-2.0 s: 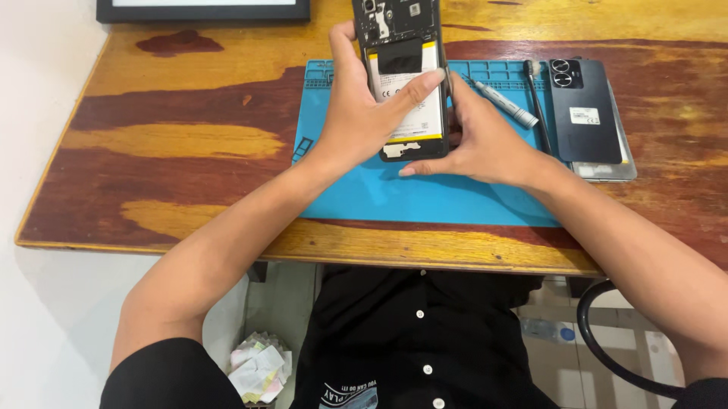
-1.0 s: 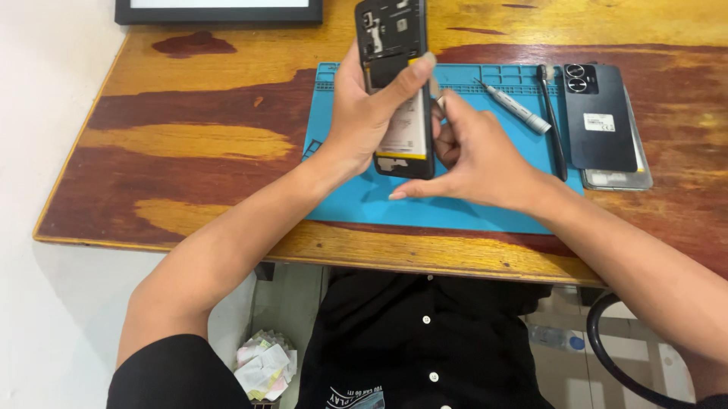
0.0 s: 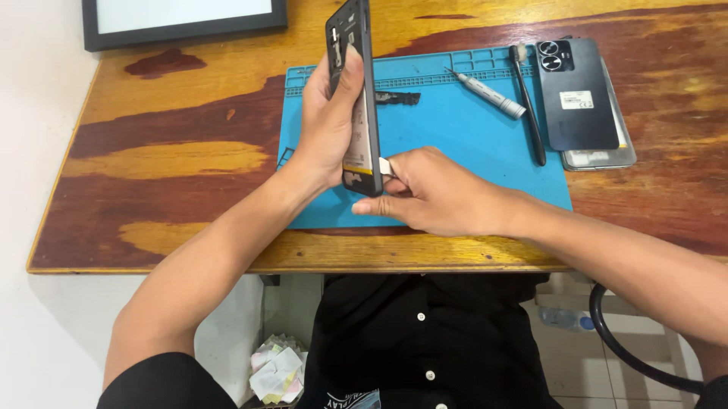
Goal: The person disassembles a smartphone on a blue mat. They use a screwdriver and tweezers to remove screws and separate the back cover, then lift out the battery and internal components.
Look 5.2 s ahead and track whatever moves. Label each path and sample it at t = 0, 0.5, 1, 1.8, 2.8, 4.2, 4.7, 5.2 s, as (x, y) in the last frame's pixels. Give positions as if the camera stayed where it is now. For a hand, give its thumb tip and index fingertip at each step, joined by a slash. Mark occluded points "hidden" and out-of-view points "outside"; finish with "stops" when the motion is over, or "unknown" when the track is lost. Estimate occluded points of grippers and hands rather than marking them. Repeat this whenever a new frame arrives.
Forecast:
opened smartphone body with battery: (358, 102) (353, 93) (354, 93) (330, 65) (322, 105) (371, 109) (377, 110) (381, 115)
black phone mid-frame: (365, 100) (360, 91) (359, 91) (327, 61) (325, 104) (376, 109) (385, 109) (396, 111)
metal pry tool: (388, 169) (390, 161) (388, 158) hidden hidden (435, 138) (432, 136) (442, 133)
left hand: (351, 57)/(373, 58) (342, 40)/(359, 65) (326, 39)/(356, 72) (311, 18)/(335, 18) (289, 47)/(310, 64) (337, 43)/(355, 58) (354, 52)/(364, 53) (380, 74)/(376, 63)
right hand: (358, 211)/(383, 204) (360, 186)/(377, 184) (365, 178)/(398, 174) (398, 151)/(414, 95) (380, 168)/(375, 154) (401, 148)/(396, 118) (400, 143)/(400, 115) (402, 134)/(407, 112)

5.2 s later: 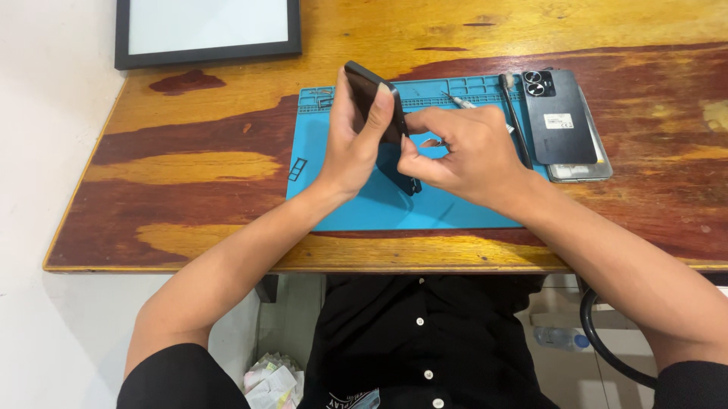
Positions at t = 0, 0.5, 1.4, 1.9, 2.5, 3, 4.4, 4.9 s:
opened smartphone body with battery: (384, 128) (391, 134) (395, 123) (413, 130) (425, 140) (446, 153) (376, 121) (338, 113)
black phone mid-frame: (397, 125) (405, 131) (408, 111) (424, 121) (439, 118) (470, 146) (421, 115) (439, 133)
metal pry tool: (435, 143) (444, 150) (458, 143) (496, 99) (491, 82) (456, 54) (462, 46) (482, 39)
left hand: (385, 94)/(380, 87) (397, 111)/(389, 98) (426, 167)/(388, 74) (438, 180)/(410, 92) (448, 182)/(417, 98) (455, 185)/(423, 96) (397, 141)/(365, 75) (332, 79)/(348, 67)
right hand: (402, 144)/(406, 126) (411, 145)/(410, 116) (424, 118)/(435, 128) (448, 125)/(443, 127) (466, 137)/(452, 115) (441, 109)/(450, 102) (433, 70)/(425, 33) (444, 65)/(434, 59)

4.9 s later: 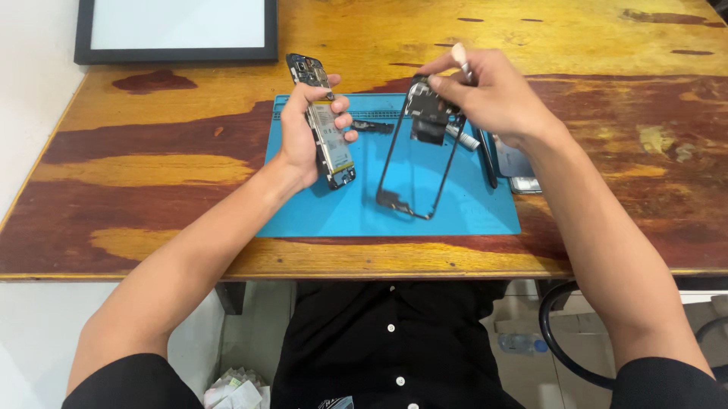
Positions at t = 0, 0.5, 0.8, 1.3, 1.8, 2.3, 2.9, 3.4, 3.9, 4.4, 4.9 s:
opened smartphone body with battery: (324, 123) (332, 122) (331, 142) (314, 161) (325, 192) (333, 196) (340, 200) (348, 190) (352, 180) (358, 188) (358, 188)
black phone mid-frame: (422, 148) (401, 198) (402, 201) (402, 201) (402, 201) (389, 196) (399, 198) (397, 195) (401, 179) (408, 183) (408, 183)
metal pry tool: (464, 65) (401, 135) (420, 108) (425, 96) (423, 131) (416, 134) (415, 135) (424, 122) (432, 109) (441, 97) (445, 124)
left hand: (321, 89)/(335, 79) (321, 91)/(368, 86) (343, 92)/(350, 102) (328, 134)/(319, 108) (340, 167)/(326, 136) (347, 169)/(333, 139) (354, 203)/(353, 134) (353, 247)/(376, 128) (358, 240)/(374, 118) (357, 239)/(375, 125) (374, 246)/(399, 163)
right hand: (430, 85)/(420, 79) (390, 152)/(388, 136) (419, 118)/(416, 104) (426, 103)/(425, 92) (412, 145)/(417, 136) (405, 146)/(410, 139) (394, 167)/(420, 141) (418, 259)/(403, 136) (419, 236)/(403, 122) (448, 107)/(436, 86) (467, 115)/(472, 109)

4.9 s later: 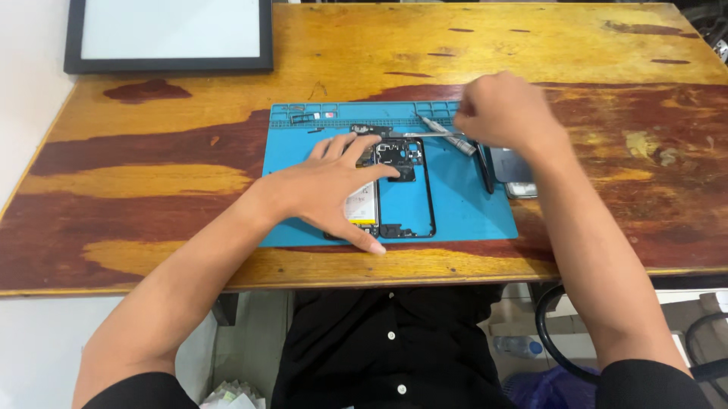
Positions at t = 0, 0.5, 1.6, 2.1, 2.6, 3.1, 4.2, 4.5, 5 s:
metal pry tool: (438, 134) (449, 145) stops
black cleaning brush: (486, 166) (485, 151) (497, 84) (436, 125) (448, 137) (452, 135) (451, 124) (420, 146) (417, 140)
left hand: (372, 257)/(395, 173) (378, 220)/(377, 161) (366, 208)/(372, 154) (382, 251)/(392, 205) (383, 249)/(389, 203) (380, 244)/(384, 203) (371, 249)/(383, 196) (372, 250)/(378, 200) (377, 253)/(372, 215)
right hand: (459, 125)/(464, 119) (478, 166)/(507, 170) (497, 105)/(509, 88) (464, 107)/(476, 125) (463, 138)/(489, 147) (468, 125)/(488, 129) (467, 118)/(478, 121) (442, 137)/(463, 143) (436, 137)/(450, 150)

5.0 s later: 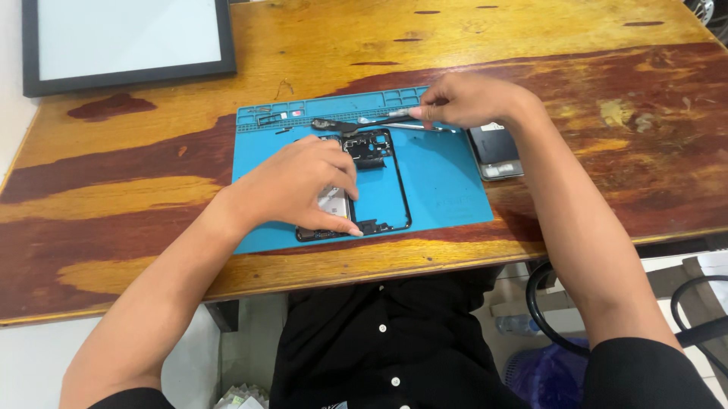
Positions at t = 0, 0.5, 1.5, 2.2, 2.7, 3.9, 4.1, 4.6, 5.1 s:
black cleaning brush: (394, 119) (395, 121) (369, 138) (394, 188) (391, 180) (382, 187) (379, 179) (383, 191) (418, 168)
left hand: (355, 240)/(348, 202) (362, 253)/(352, 222) (357, 237)/(349, 105) (344, 240)/(342, 101) (339, 241)/(341, 111) (338, 174)/(342, 134) (348, 181)/(344, 134) (353, 192)/(347, 134) (352, 195)/(345, 135)
right hand: (412, 114)/(431, 126) (414, 114)/(423, 117) (402, 163)/(404, 163) (405, 198)/(397, 192) (414, 189)/(395, 179) (387, 173)/(408, 165) (387, 170)/(411, 167) (398, 177)/(422, 167) (430, 152)/(448, 133)

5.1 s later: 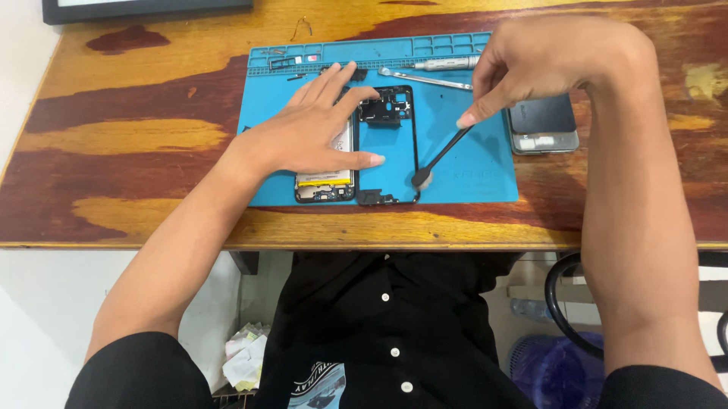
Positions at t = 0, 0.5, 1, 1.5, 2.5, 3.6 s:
metal pry tool: (433, 81) (433, 81) (433, 81) (433, 81) (400, 73) (398, 71)
black cleaning brush: (454, 141) (452, 120) (434, 69) (463, 88) (524, 126) (524, 126)
left hand: (375, 166)/(375, 95) (375, 166)/(375, 95) (372, 166)/(364, 87) (371, 167)/(358, 80) (374, 180)/(360, 64) (355, 156)/(354, 63)
right hand: (472, 122)/(499, 99) (473, 100)/(499, 76) (445, 57)/(476, 55) unknown

